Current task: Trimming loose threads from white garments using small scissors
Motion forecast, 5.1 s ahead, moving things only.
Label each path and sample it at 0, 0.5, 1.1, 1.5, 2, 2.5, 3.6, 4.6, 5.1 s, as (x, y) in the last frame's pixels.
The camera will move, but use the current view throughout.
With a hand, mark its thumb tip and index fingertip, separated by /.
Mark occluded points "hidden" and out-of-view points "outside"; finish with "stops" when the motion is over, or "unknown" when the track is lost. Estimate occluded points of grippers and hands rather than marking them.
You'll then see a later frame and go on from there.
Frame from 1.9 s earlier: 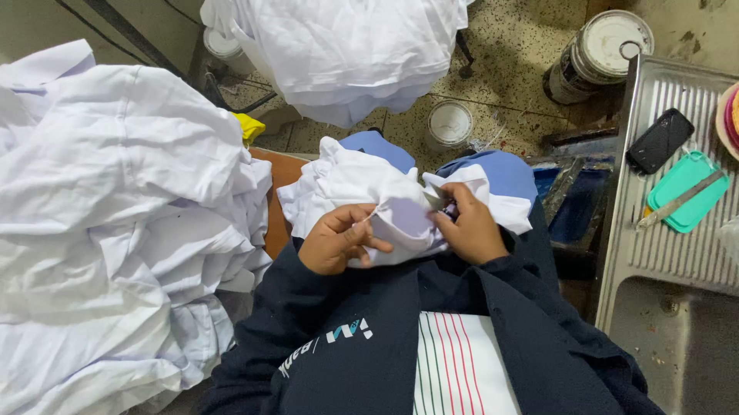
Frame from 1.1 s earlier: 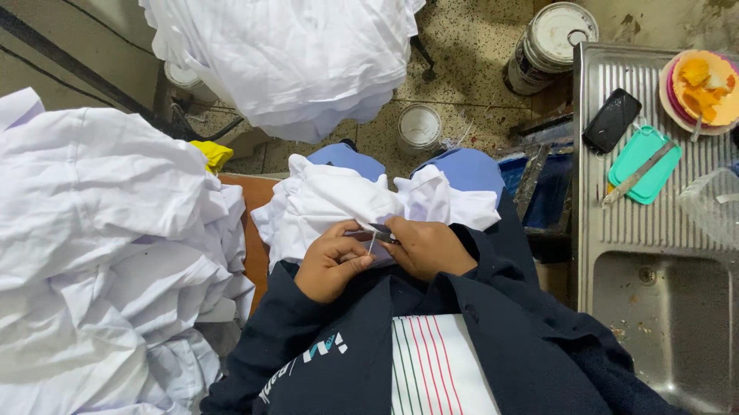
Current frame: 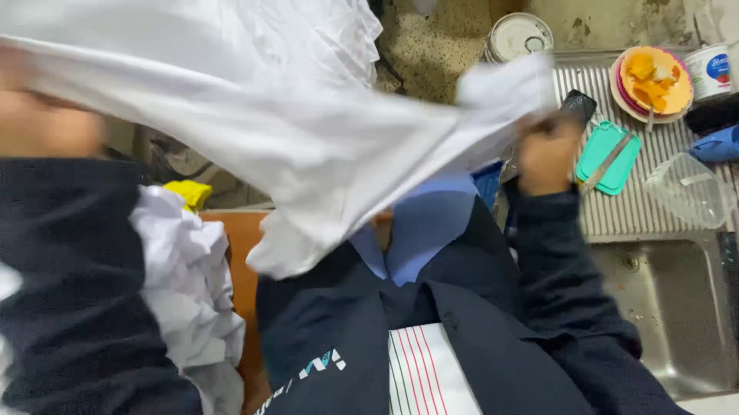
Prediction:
white polo shirt: (335, 156) (382, 178) (389, 216) (335, 211) (314, 221) (318, 209) (320, 205) (313, 212) (313, 213)
small metal thread snips: hidden hidden (451, 251) (401, 259) (366, 235) (363, 240) (366, 226) (370, 220) (372, 224)
left hand: (44, 46)/(5, 29) (118, 281)/(77, 264) (279, 247)/(276, 240) (245, 257)/(246, 249) (341, 298)/(316, 273) (293, 243)/(300, 239) (342, 236)/(339, 233) (272, 251)/(266, 248) (302, 235)/(295, 236)
right hand: (523, 121)/(541, 115) (565, 216)/(567, 207) (442, 256)/(439, 238) (392, 262)/(387, 258) (362, 239)/(360, 235) (349, 239)/(350, 237) (354, 233)/(352, 226) (358, 229)/(359, 225) (362, 233)/(361, 229)

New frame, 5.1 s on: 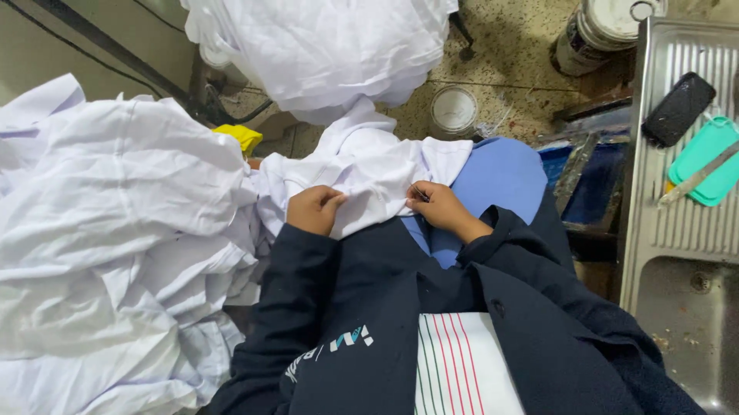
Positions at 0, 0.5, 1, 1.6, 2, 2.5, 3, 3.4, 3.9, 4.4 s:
white polo shirt: (360, 175) (353, 178) (346, 179) (330, 182) (338, 181) (351, 188) (354, 185) (357, 186) (361, 181) (357, 186)
small metal thread snips: (420, 196) (417, 196) (416, 193) (332, 247) (374, 223) (391, 230) (396, 241) (397, 244) (374, 239) (380, 256)
left hand: (346, 197)/(339, 197) (331, 207)/(323, 191) (302, 234)/(300, 235) (317, 259)/(319, 262) (296, 232)/(260, 195) (387, 282)/(382, 284) (365, 241)/(366, 236) (361, 230)/(357, 235) (361, 229)/(358, 236) (234, 194)/(243, 208)
right hand: (408, 204)/(408, 200) (407, 207)/(409, 202) (407, 204)/(407, 196) (341, 254)/(340, 241) (362, 236)/(363, 214) (376, 237)/(376, 227) (387, 251)/(382, 244) (387, 254)/(381, 240) (383, 244)/(385, 238) (385, 262)/(386, 250)

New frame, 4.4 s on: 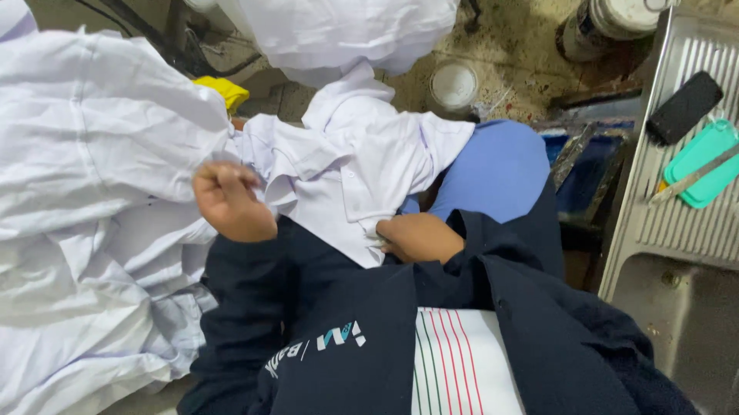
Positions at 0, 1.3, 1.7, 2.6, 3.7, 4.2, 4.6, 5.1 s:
small metal thread snips: (378, 240) hidden hidden (401, 215) (389, 219) (395, 216) (414, 239) (419, 224)
left hand: (223, 163)/(232, 180) (371, 216)/(378, 219) (372, 221)/(372, 220) (357, 224)/(349, 223) (340, 201)/(338, 201) (352, 168)/(351, 170) (357, 200)/(354, 198) (378, 237)/(372, 241)
right hand: (382, 247)/(383, 234) outside/(518, 407) (500, 247)/(445, 254) (394, 227)/(405, 213) (387, 228)/(401, 220) (399, 225)/(402, 212) (412, 250)/(415, 250) (410, 234)/(406, 233)

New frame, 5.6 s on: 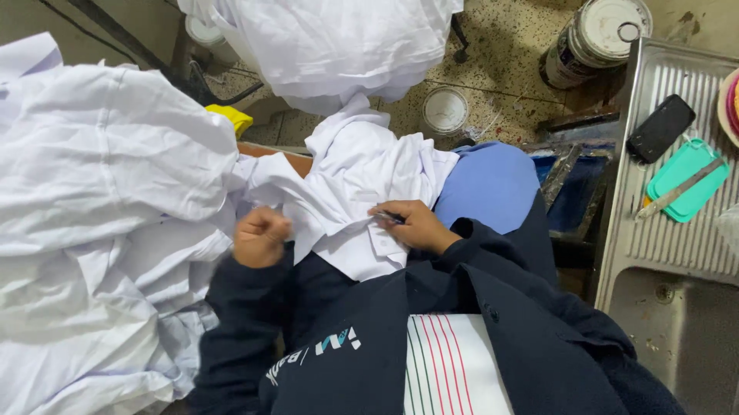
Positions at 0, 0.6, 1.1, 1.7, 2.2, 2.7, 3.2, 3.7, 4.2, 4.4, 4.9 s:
small metal thread snips: (390, 217) (392, 240) (402, 219) (404, 215) (403, 216) (403, 215) (374, 220) (377, 220) (379, 220) (378, 219) (385, 225)
left hand: (288, 219)/(281, 226) (361, 246)/(356, 238) (362, 232)/(356, 223) (369, 214)/(368, 211) (374, 219)/(373, 218) (359, 217)/(353, 214) (357, 213)/(346, 223) (360, 214)/(348, 226) (358, 213)/(347, 222) (356, 211)/(345, 221) (289, 195)/(268, 189)
right hand: (381, 223)/(371, 209) (392, 245)/(372, 232) (391, 226)/(383, 216) (392, 222)/(385, 214) (394, 225)/(387, 215) (393, 225)/(386, 215) (376, 231)/(383, 217) (380, 231)/(383, 217) (379, 231)/(385, 218) (379, 231)/(387, 220) (378, 239)/(384, 219)

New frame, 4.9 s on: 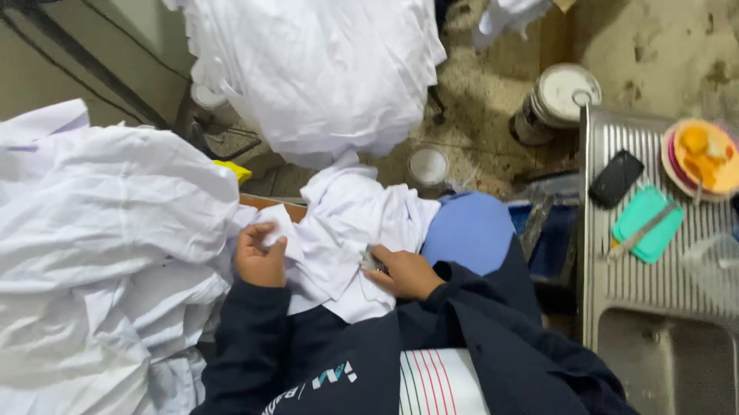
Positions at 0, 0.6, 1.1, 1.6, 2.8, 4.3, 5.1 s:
small metal thread snips: (373, 262) (428, 234) (373, 270) (361, 266) (353, 286) (360, 291) (361, 290)
left hand: (285, 236)/(265, 230) (357, 274)/(343, 269) (350, 279)/(345, 276) (340, 277)/(338, 278) (331, 273)/(331, 275) (335, 265)/(332, 264) (321, 291)/(317, 289)
right hand: (367, 275)/(373, 257) (409, 257)/(425, 211) (379, 281)/(380, 264) (369, 279)/(375, 269) (363, 295)/(362, 281) (367, 302)/(361, 285) (365, 300)/(364, 286)

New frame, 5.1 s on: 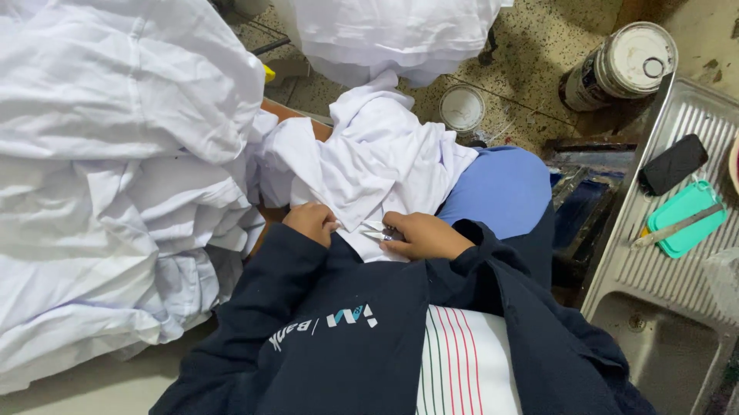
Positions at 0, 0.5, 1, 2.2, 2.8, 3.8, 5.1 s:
white polo shirt: (372, 167) (369, 164) (369, 161) (369, 162) (372, 164) (392, 161) (373, 169)
small metal thread snips: (383, 233) (362, 222) (358, 215) (348, 222) (407, 186) (402, 197) (422, 183)
left hand: (336, 224)/(332, 221) (329, 216)/(328, 221) (335, 217)/(331, 225) (333, 219)/(332, 229) (356, 233)/(361, 204) (330, 207)/(330, 187) (373, 196)/(372, 184)
right hand: (387, 245)/(387, 230) (360, 230)/(373, 223) (366, 228)/(374, 215) (361, 230)/(367, 222) (399, 197)/(408, 185) (411, 198)/(405, 190) (408, 196)/(405, 171)

